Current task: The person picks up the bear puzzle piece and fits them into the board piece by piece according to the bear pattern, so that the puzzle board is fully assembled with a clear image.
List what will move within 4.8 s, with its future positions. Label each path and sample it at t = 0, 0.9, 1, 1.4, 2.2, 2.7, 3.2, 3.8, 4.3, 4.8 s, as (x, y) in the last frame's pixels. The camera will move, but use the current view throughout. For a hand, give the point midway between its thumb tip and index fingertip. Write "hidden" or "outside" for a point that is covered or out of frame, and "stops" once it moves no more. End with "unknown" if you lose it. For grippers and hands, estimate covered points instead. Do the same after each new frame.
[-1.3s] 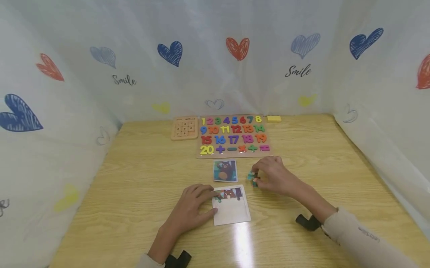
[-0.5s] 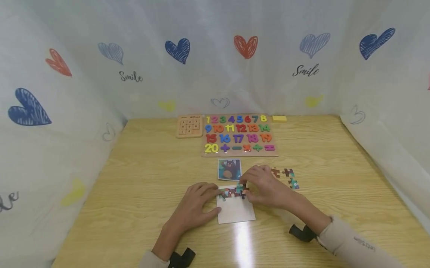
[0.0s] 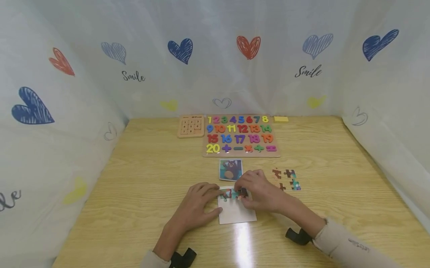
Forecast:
teal edge puzzle piece with bear arm: (237, 194) (227, 201) (226, 201) (225, 201) stops
right hand: (237, 197) (228, 204) (227, 205) (226, 205) (226, 207) (229, 206) (257, 181) (275, 173) (278, 175) (277, 176)

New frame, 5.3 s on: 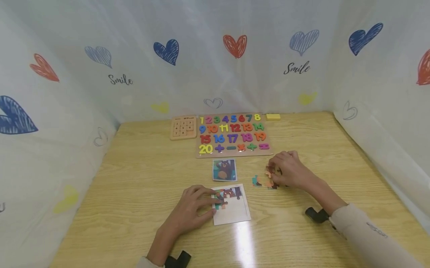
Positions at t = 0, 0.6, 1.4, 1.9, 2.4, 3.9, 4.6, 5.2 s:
brown and orange center puzzle piece: (269, 172) (263, 177) (256, 180) (252, 183) (249, 186) (241, 192) (237, 194) (235, 197)
right hand: (270, 173) (265, 176) (256, 182) (252, 184) (248, 187) (241, 194) (237, 198) (234, 200)

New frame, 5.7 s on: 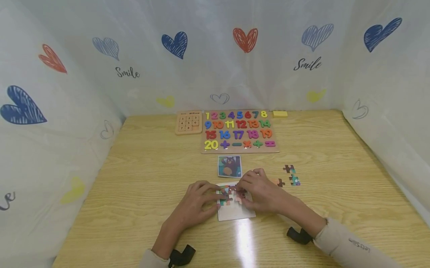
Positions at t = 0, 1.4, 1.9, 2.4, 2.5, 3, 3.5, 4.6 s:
brown and orange center puzzle piece: (238, 196) (232, 200) stops
right hand: (237, 198) (232, 200) (232, 201) (230, 203) (232, 202) (266, 180) (283, 171) (293, 170)

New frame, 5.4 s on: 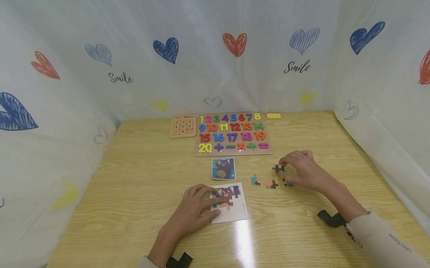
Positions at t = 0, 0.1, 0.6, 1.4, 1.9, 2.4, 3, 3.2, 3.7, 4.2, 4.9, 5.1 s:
dark brown and teal edge puzzle piece: (279, 169) (277, 170) (270, 175) (261, 182) (254, 187) (249, 191) (243, 195) (240, 196) (236, 198) stops
right hand: (282, 172) (280, 172) (272, 177) (263, 185) (256, 190) (250, 194) (243, 198) (241, 199) (238, 201) (236, 203) (256, 187) (265, 184)

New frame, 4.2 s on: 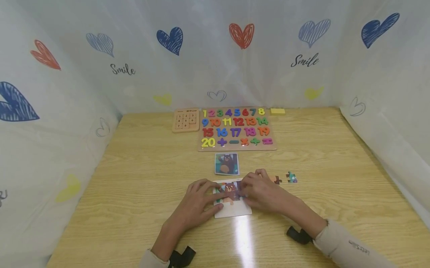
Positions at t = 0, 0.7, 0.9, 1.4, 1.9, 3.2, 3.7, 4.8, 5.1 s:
teal corner puzzle piece: (259, 176) (259, 176) (259, 176) (259, 176) (259, 176) (253, 187) (245, 194) (230, 204) (227, 205)
left hand: (224, 202) (229, 202) (233, 204) (234, 204) (234, 204) (227, 206) stops
right hand: (240, 199) (260, 183) (269, 180) (267, 178) (260, 177) (253, 192) (247, 199) (230, 208) (228, 209)

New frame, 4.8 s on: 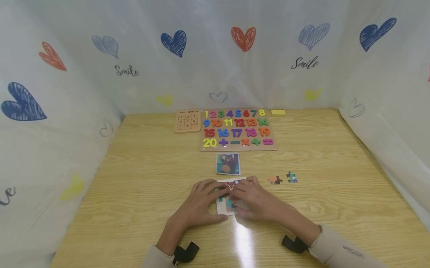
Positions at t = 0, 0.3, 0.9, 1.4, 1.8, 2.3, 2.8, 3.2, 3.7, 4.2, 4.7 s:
teal corner puzzle piece: (231, 203) (228, 204) (225, 205) stops
right hand: (231, 206) (229, 208) (225, 208) (225, 210) (223, 211) (234, 202) (257, 185) (269, 179) (276, 183) stops

